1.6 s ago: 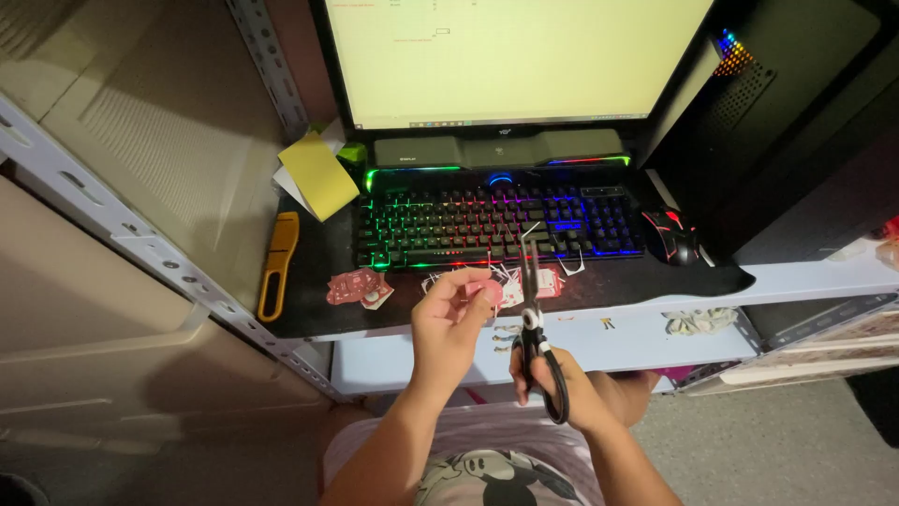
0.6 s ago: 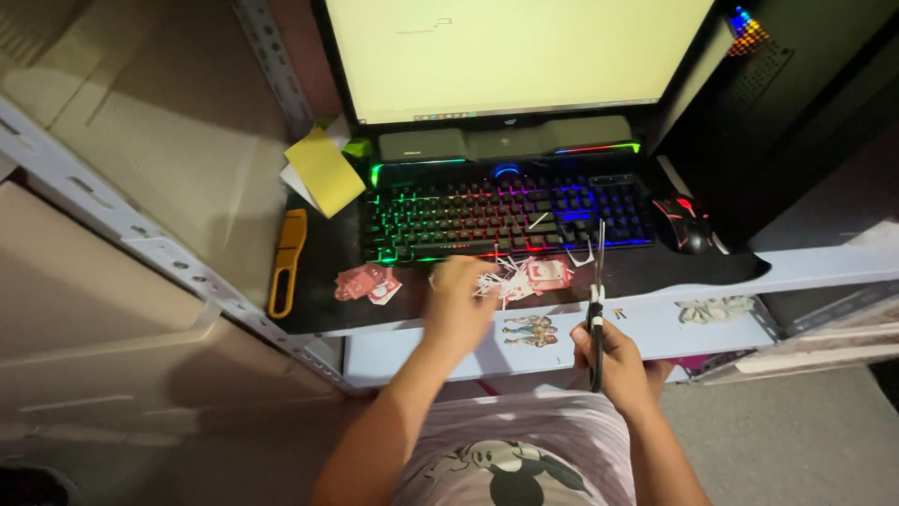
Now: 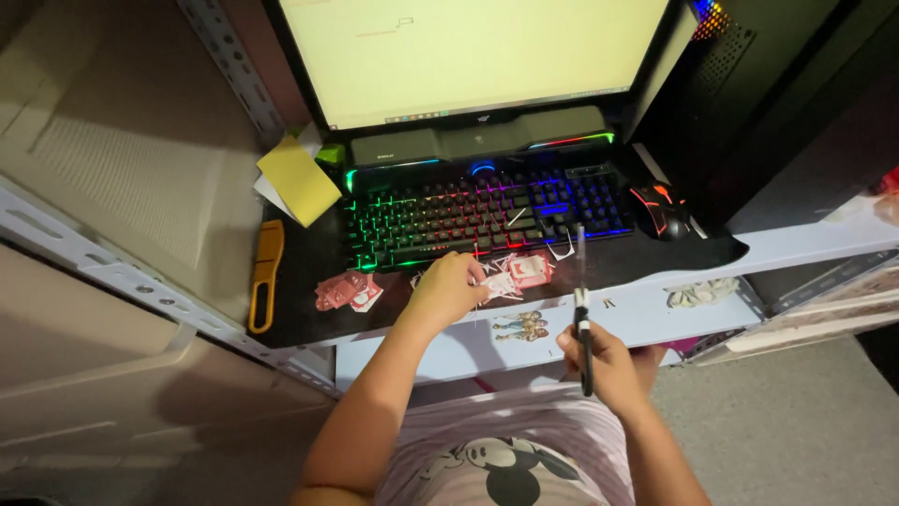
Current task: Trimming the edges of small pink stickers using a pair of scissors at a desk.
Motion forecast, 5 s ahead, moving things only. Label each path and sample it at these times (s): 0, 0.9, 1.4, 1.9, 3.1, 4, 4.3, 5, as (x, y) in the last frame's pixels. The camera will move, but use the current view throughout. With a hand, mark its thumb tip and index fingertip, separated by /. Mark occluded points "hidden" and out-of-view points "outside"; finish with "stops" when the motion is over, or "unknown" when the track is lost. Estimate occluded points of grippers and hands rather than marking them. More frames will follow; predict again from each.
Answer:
black-handled scissors: (583, 312) (576, 308) (595, 308) (595, 308) (593, 303) (593, 287) (590, 286) (588, 244)
pink and white sticker: (528, 268) (536, 263) (542, 269) (541, 274) (503, 272) (505, 247) (491, 232) (501, 273)
left hand: (488, 297)/(479, 284) (534, 282)/(525, 257) (537, 277)/(526, 263) (542, 298)/(541, 263) (499, 290)/(489, 279) (493, 253)/(502, 242) (489, 240)/(493, 235) (489, 274)/(499, 253)
right hand: (556, 339)/(560, 346) (549, 337)/(553, 346) (566, 335)/(567, 345) (567, 334)/(569, 344) (564, 328)/(563, 340) (562, 313)/(558, 324) (555, 316)/(553, 319) (519, 279)/(535, 266)

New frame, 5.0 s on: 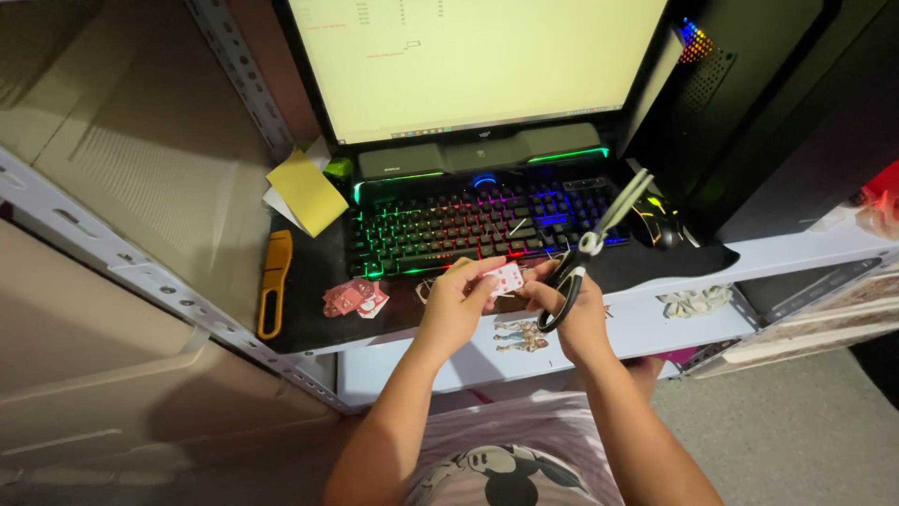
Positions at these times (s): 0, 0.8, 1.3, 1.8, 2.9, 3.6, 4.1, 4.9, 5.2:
black-handled scissors: (587, 250) (581, 255) (623, 277) (617, 301) (531, 362) (532, 375) (531, 375) stops
pink and white sticker: (504, 278) (500, 283) (520, 293) (513, 307) (496, 287) (505, 291) stops
left hand: (492, 279)/(502, 259) (488, 275)/(485, 257) (480, 293)/(478, 266) (507, 316)/(492, 294) (494, 302)/(495, 289) (508, 311)/(506, 289) stops
right hand: (522, 284)/(536, 272) (518, 283)/(534, 270) (530, 305)/(546, 296) (533, 327)/(544, 322) (518, 408)/(504, 406) (531, 424)/(510, 422) (529, 421)/(516, 425) stops

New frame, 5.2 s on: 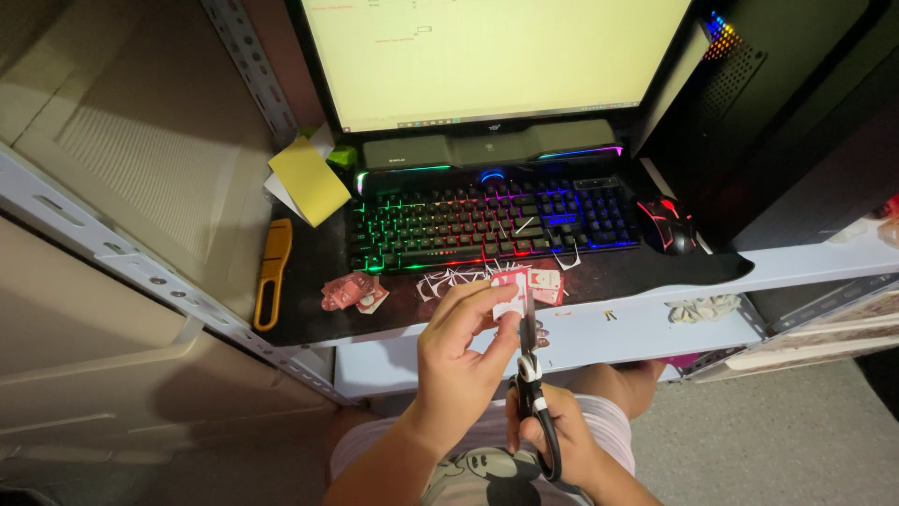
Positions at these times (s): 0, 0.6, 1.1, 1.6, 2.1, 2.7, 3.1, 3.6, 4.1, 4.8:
black-handled scissors: (531, 374) (528, 371) (526, 368) (523, 363) (510, 353) (497, 346) (495, 344) (502, 342) (506, 349) (512, 361)
pink and white sticker: (508, 295) (509, 295) (508, 294) (505, 293) (489, 284) (474, 283) (471, 286) (464, 280) (470, 282) (476, 291)
left hand: (510, 315)/(513, 290) (512, 312)/(514, 289) (511, 311)/(513, 288) (508, 310)/(509, 288) (492, 300)/(495, 279) (478, 296)/(483, 282) (473, 294)/(474, 277) (451, 280)/(447, 264) (471, 278)/(455, 250) (479, 292)/(452, 256)
right hand: (527, 423)/(513, 430) (526, 423)/(512, 423) (523, 421)/(512, 422) (521, 411)/(512, 420) (508, 390)/(502, 410) (493, 374)/(491, 400) (490, 370)/(487, 401) (504, 364)/(486, 395) (504, 382)/(499, 399) (512, 399)/(503, 409)

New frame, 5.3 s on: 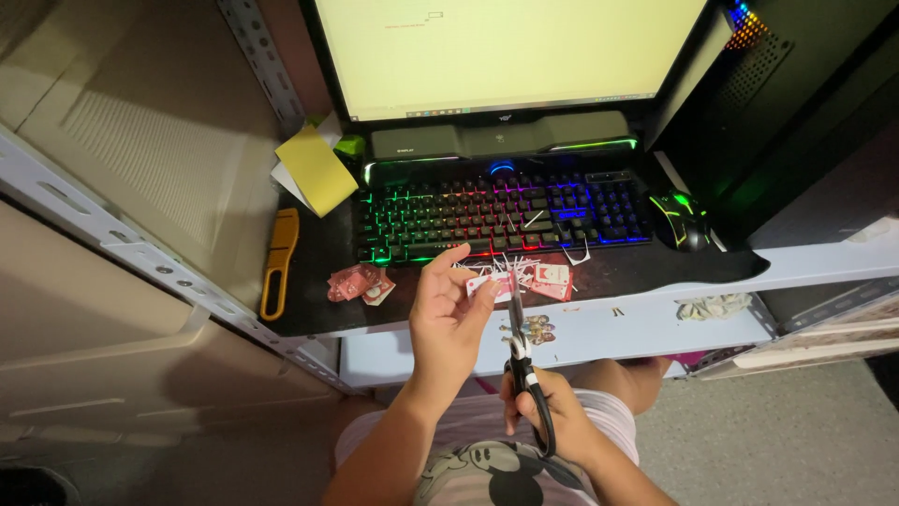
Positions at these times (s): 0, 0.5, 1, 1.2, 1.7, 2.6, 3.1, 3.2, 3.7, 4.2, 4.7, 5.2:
black-handled scissors: (521, 357) (520, 354) (519, 351) (518, 349) (509, 335) (557, 298) (599, 267) (600, 266) (522, 346) (518, 354) stops
pink and white sticker: (489, 287) (491, 287) (491, 285) (492, 285) (479, 275) (499, 288) (502, 302) (504, 302) (490, 282) stops
left hand: (492, 289)/(468, 252) (493, 288)/(470, 252) (493, 284)/(472, 251) (493, 283)/(473, 251) (480, 269)/(471, 254) (500, 293)/(492, 266) (508, 306)/(503, 301) (507, 304)/(498, 309) (493, 290)/(490, 295) (484, 290)/(477, 299) (484, 291)/(482, 290) (484, 291)/(483, 287)
right hand: (520, 396)/(507, 403) (519, 395)/(510, 406) (517, 392)/(509, 405) (514, 390)/(513, 409) (508, 362)/(498, 389) (502, 327)/(506, 327) (521, 304)/(539, 290) (521, 303)/(538, 291) (519, 385)/(505, 394) (522, 394)/(499, 407) (517, 401)/(502, 405) (516, 401)/(505, 405)

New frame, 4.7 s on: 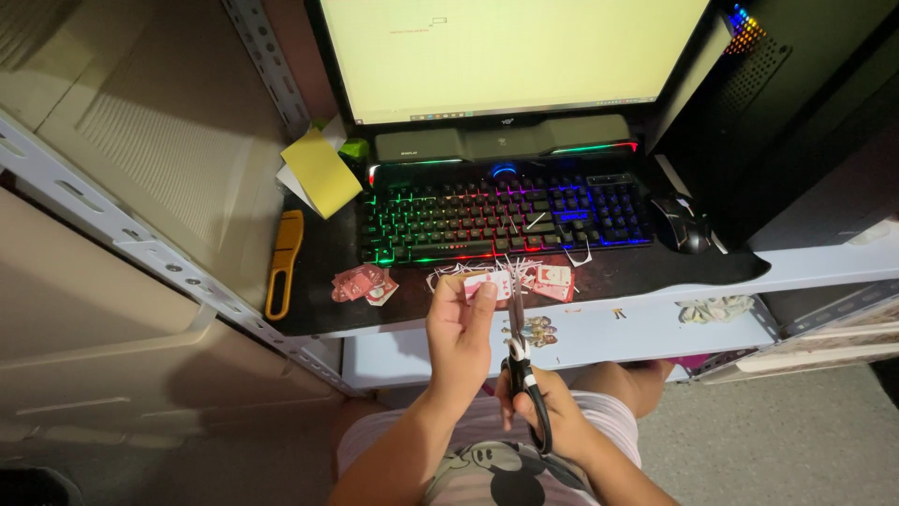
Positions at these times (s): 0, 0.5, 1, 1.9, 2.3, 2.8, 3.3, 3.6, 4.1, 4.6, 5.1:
black-handled scissors: (520, 356) (520, 357) (520, 355) (519, 356) (517, 352) (515, 350) (515, 347) (526, 342) (605, 302) (627, 321) (614, 328)
pink and white sticker: (489, 285) (489, 284) (491, 284) (493, 285) (494, 283) (490, 280) (489, 280) (482, 280) (349, 289) (367, 297) (367, 297)
left hand: (486, 290)/(484, 289) (487, 290)/(486, 286) (488, 290)/(487, 287) (488, 290)/(487, 287) (488, 289)/(487, 288) (488, 283)/(488, 285) (488, 283)/(487, 285) (486, 283)/(478, 285) (356, 289)/(332, 275) (550, 282)/(549, 265) (550, 290)/(550, 269)
right hand: (519, 399)/(504, 403) (519, 399)/(507, 404) (518, 400)/(506, 402) (516, 398)/(507, 405) (511, 394)/(509, 407) (513, 389)/(505, 403) (507, 384)/(510, 403) (516, 376)/(511, 387) (583, 328)/(575, 347) (601, 348)/(600, 362) (591, 357)/(593, 369)

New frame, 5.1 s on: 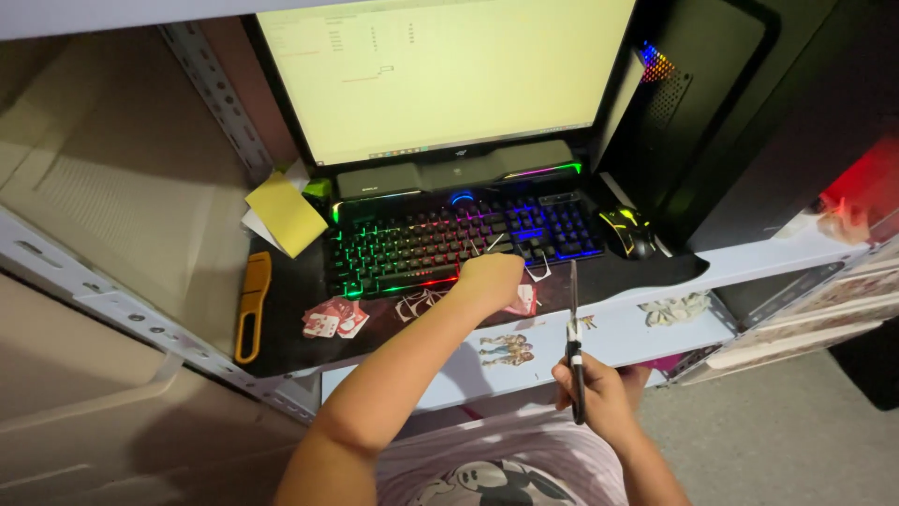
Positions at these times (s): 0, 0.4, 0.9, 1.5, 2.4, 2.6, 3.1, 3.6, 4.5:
black-handled scissors: (575, 339) (564, 349) (584, 356) (555, 365) (558, 346) (545, 341) (514, 363) (503, 374) (501, 369)
pink and white sticker: (524, 295) (523, 295) (511, 261) (494, 289) (512, 247) (485, 245) (476, 289) (463, 310) (462, 304)
left hand: (511, 308)/(510, 288) (504, 297)/(514, 282) (503, 285)/(517, 268) (471, 294)/(492, 273) (503, 250)/(511, 236) (483, 254)/(489, 237) (479, 299)/(481, 281) (476, 321)/(469, 299) (474, 319)/(467, 295)
right hand: (556, 368)/(559, 380) (548, 378)/(556, 387) (562, 378)/(573, 381) (541, 404)/(539, 381) (539, 377)/(547, 382) (535, 376)/(533, 375) (519, 405)/(492, 388) (509, 424)/(479, 408) (506, 417)/(482, 412)

